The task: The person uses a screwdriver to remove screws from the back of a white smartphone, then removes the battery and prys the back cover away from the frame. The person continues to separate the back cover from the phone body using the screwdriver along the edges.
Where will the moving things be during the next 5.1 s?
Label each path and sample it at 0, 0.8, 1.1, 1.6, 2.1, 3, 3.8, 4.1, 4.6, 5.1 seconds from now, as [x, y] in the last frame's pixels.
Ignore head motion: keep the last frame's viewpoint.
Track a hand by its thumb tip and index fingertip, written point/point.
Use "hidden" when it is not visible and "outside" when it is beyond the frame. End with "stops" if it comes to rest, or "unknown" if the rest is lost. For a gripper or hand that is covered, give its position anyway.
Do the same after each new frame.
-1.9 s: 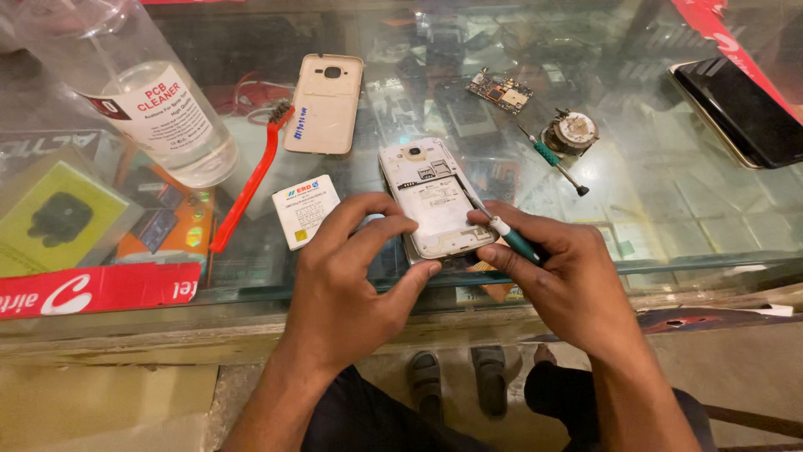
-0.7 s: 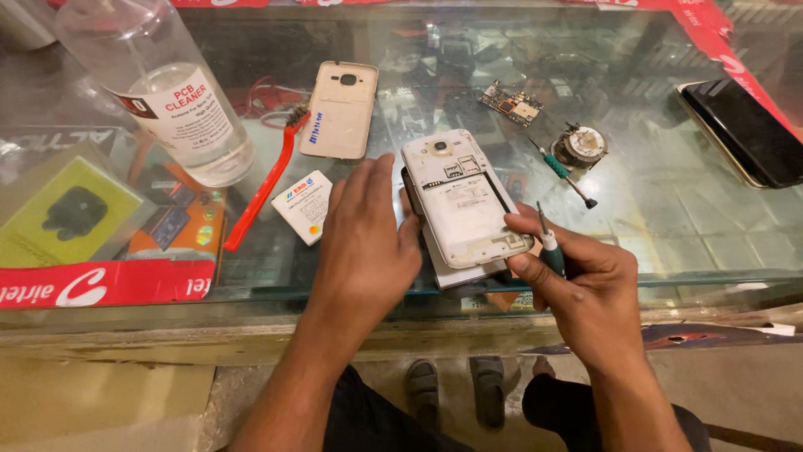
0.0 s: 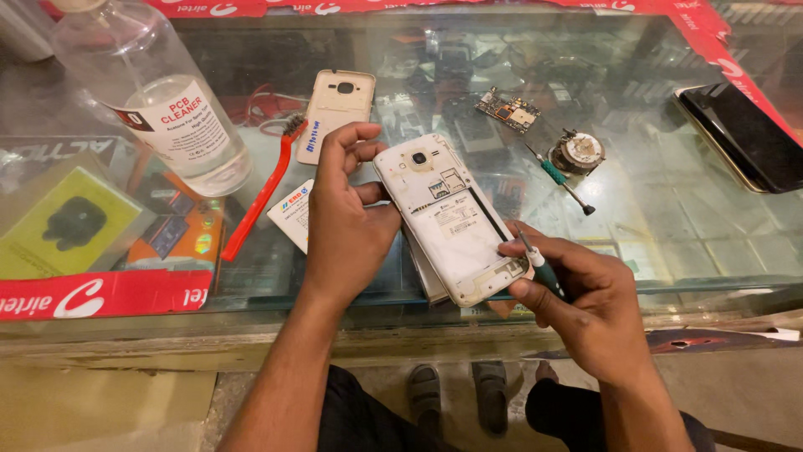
white smartphone: [452, 220] [524, 197] [541, 203] [557, 207] [559, 218] [666, 287] [594, 290] [531, 252] [459, 237] [444, 252]
large teal-handled screwdriver: [542, 269] [549, 272] hidden hidden hidden hidden hidden [593, 314] [559, 296] [553, 243]
left hand: [407, 202]/[375, 126] [511, 181]/[483, 135] [568, 192]/[517, 134] [576, 208]/[516, 112] [592, 288]/[550, 161] [722, 399]/[694, 397] [605, 333]/[561, 253] [578, 277]/[488, 179] [468, 227]/[444, 150] [387, 175]/[453, 133]
right hand: [516, 289]/[510, 250] [548, 302]/[520, 226] [612, 278]/[542, 248] [623, 276]/[550, 250] [614, 310]/[546, 246] [618, 356]/[572, 274] [596, 366]/[575, 284] [570, 377]/[539, 287] [489, 318]/[519, 220] [545, 251]/[492, 261]

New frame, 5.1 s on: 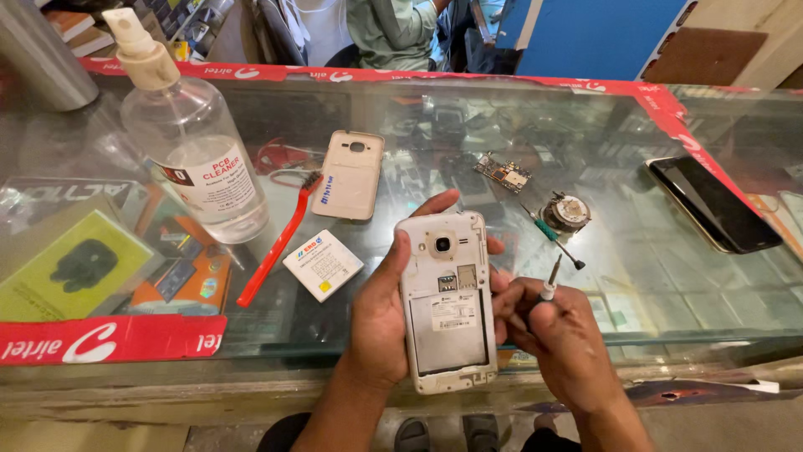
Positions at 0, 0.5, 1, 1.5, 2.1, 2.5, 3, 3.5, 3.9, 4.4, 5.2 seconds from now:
white smartphone: [447, 301] [425, 295] [422, 288] [416, 289] [402, 288] [401, 291] [396, 294] [391, 295] [395, 295] [403, 292] [429, 286]
large teal-handled screwdriver: [547, 294] [503, 286] [431, 281] [425, 284] [412, 280] [409, 283] [402, 288] [400, 290] [404, 290] [417, 287] [454, 292]
left hand: [396, 228]/[455, 191] [358, 212]/[419, 207] [355, 215]/[413, 206] [352, 215]/[414, 207] [345, 221]/[389, 207] [352, 222]/[394, 209] [340, 234]/[382, 201] [339, 234]/[374, 215] [345, 232]/[374, 215] [358, 229]/[376, 214] [380, 224]/[387, 204]
right hand: [540, 302]/[489, 310] [495, 292]/[485, 263] [444, 292]/[441, 272] [439, 294]/[434, 274] [419, 291]/[420, 275] [420, 299]/[418, 279] [415, 297]/[406, 277] [413, 301]/[410, 281] [417, 300]/[416, 281] [424, 292]/[417, 278] [461, 300]/[449, 261]

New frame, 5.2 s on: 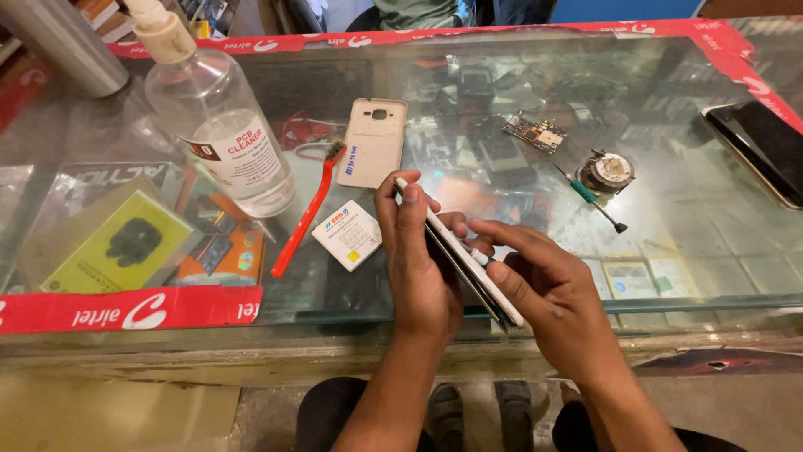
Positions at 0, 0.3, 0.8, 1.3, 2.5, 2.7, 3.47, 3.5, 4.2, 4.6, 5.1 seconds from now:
white smartphone: [458, 255] [462, 244] [453, 246] [434, 235] [424, 245] [428, 234] [423, 230] [423, 230] [420, 235] stops
large teal-handled screwdriver: [483, 260] [550, 267] [556, 292] [532, 285] [531, 360] [524, 357] [588, 376] [587, 376] [592, 384] [568, 400] [562, 399]
left hand: [405, 193]/[413, 172] [408, 186]/[411, 170] [395, 186]/[401, 169] [458, 206]/[369, 148] [410, 209]/[367, 156] [441, 215]/[379, 159] [438, 204]/[370, 144] [438, 204]/[369, 143] [447, 217]/[362, 155] [444, 219]/[345, 161] [443, 220]/[343, 160]
right hand: [491, 268]/[478, 229] [536, 281]/[519, 248] [522, 321]/[530, 256] [494, 318]/[516, 237] [471, 339]/[495, 302] [481, 318]/[491, 292] [511, 338]/[526, 324] [511, 338]/[526, 326] [505, 332]/[524, 329] [499, 327]/[526, 331] [497, 326]/[527, 333]

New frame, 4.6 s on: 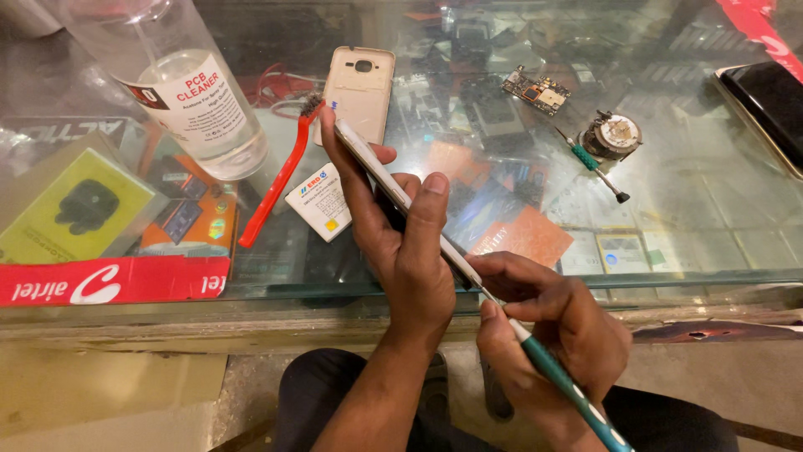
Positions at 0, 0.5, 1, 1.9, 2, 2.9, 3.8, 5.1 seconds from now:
white smartphone: [405, 203] [405, 202] [396, 209] [408, 203] [410, 202] [429, 180] [433, 194] [421, 200]
large teal-handled screwdriver: [556, 374] [551, 374] [724, 377] [562, 338] [567, 333] [562, 328] [540, 325] [525, 329]
left hand: [434, 185]/[324, 117] [432, 186]/[322, 116] [414, 188]/[330, 114] [415, 165]/[342, 101] [418, 168]/[343, 104] [462, 210]/[393, 124] [456, 230]/[391, 136] [441, 240]/[403, 137]
right hand: [489, 300]/[516, 304] [487, 299]/[517, 307] [636, 294]/[644, 281] [465, 297]/[469, 242] [469, 295]/[475, 242] [500, 251]/[505, 216] [505, 259]/[492, 222] [490, 280]/[477, 236]

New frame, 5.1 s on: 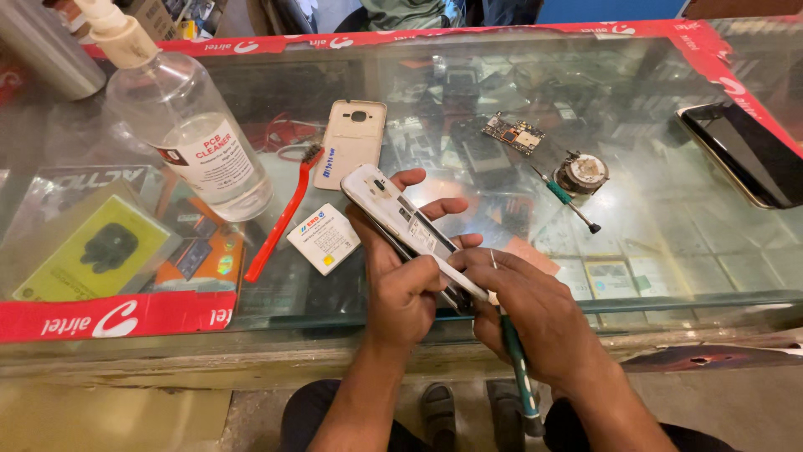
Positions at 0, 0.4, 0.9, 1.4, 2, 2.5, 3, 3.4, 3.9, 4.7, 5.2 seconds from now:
white smartphone: [414, 234] [432, 226] [457, 220] [451, 218] [449, 228] [415, 217] [424, 220] [421, 221] [414, 222] [416, 220] [430, 219]
large teal-handled screwdriver: [517, 355] [587, 347] [567, 258] [536, 285] [624, 214] [578, 320] [548, 312] [551, 308] [549, 294] [560, 318] [569, 272]
left hand: [433, 270]/[396, 177] [452, 258]/[391, 175] [479, 254]/[419, 193] [475, 248]/[428, 197] [452, 263]/[443, 179] [386, 221]/[435, 182] [387, 218]/[420, 175] [387, 224]/[409, 192] [376, 232]/[408, 183] [375, 245]/[414, 164] [424, 265]/[418, 167]
right hand: [483, 308]/[467, 266] [505, 293]/[485, 253] [481, 234]/[471, 218] [482, 222]/[474, 209] [535, 166]/[496, 173] [511, 263]/[512, 261] [482, 260]/[508, 263] [487, 246]/[537, 259] [487, 257]/[549, 238] [522, 266]/[515, 257] [510, 247]/[531, 227]

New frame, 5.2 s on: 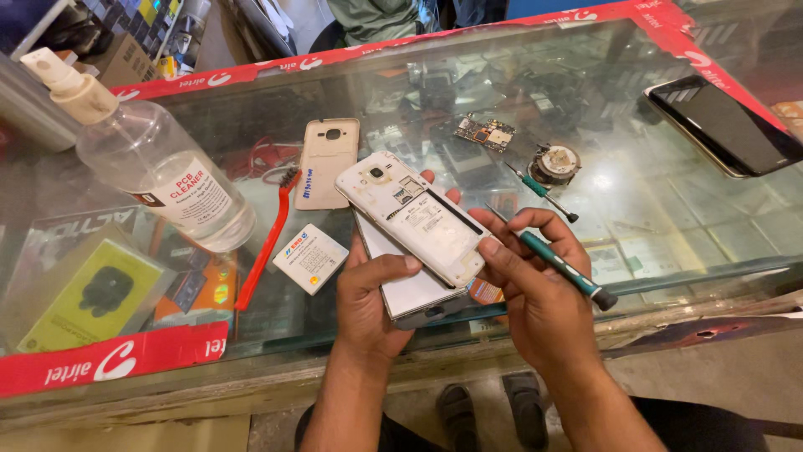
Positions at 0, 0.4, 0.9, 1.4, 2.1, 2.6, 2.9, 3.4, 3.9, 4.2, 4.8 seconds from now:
white smartphone: [414, 226] [414, 219] [427, 214] [447, 209] [459, 221] [455, 230] [445, 230] [446, 234] [442, 235] [443, 239] [451, 237]
large teal-handled screwdriver: [557, 262] [537, 272] [531, 291] [507, 304] [512, 287] [497, 299] [491, 305] [502, 307] [488, 310] stops
left hand: [411, 272]/[398, 176] [397, 211]/[394, 180] [414, 203]/[385, 169] [449, 261]/[437, 208] [428, 264]/[425, 255] [425, 292]/[424, 259] [415, 291]/[414, 259] [430, 308]/[426, 268] [412, 299]/[400, 279] [415, 307]/[381, 293] [422, 311]/[375, 287]
right hand: [496, 244]/[515, 222] [471, 264]/[501, 230] [467, 281]/[492, 248] [449, 284]/[474, 261] [440, 282]/[488, 231] [422, 299]/[479, 244] [414, 308]/[474, 251] [426, 310]/[471, 250] [426, 315]/[457, 258] [434, 318]/[452, 257] [423, 310]/[461, 268]

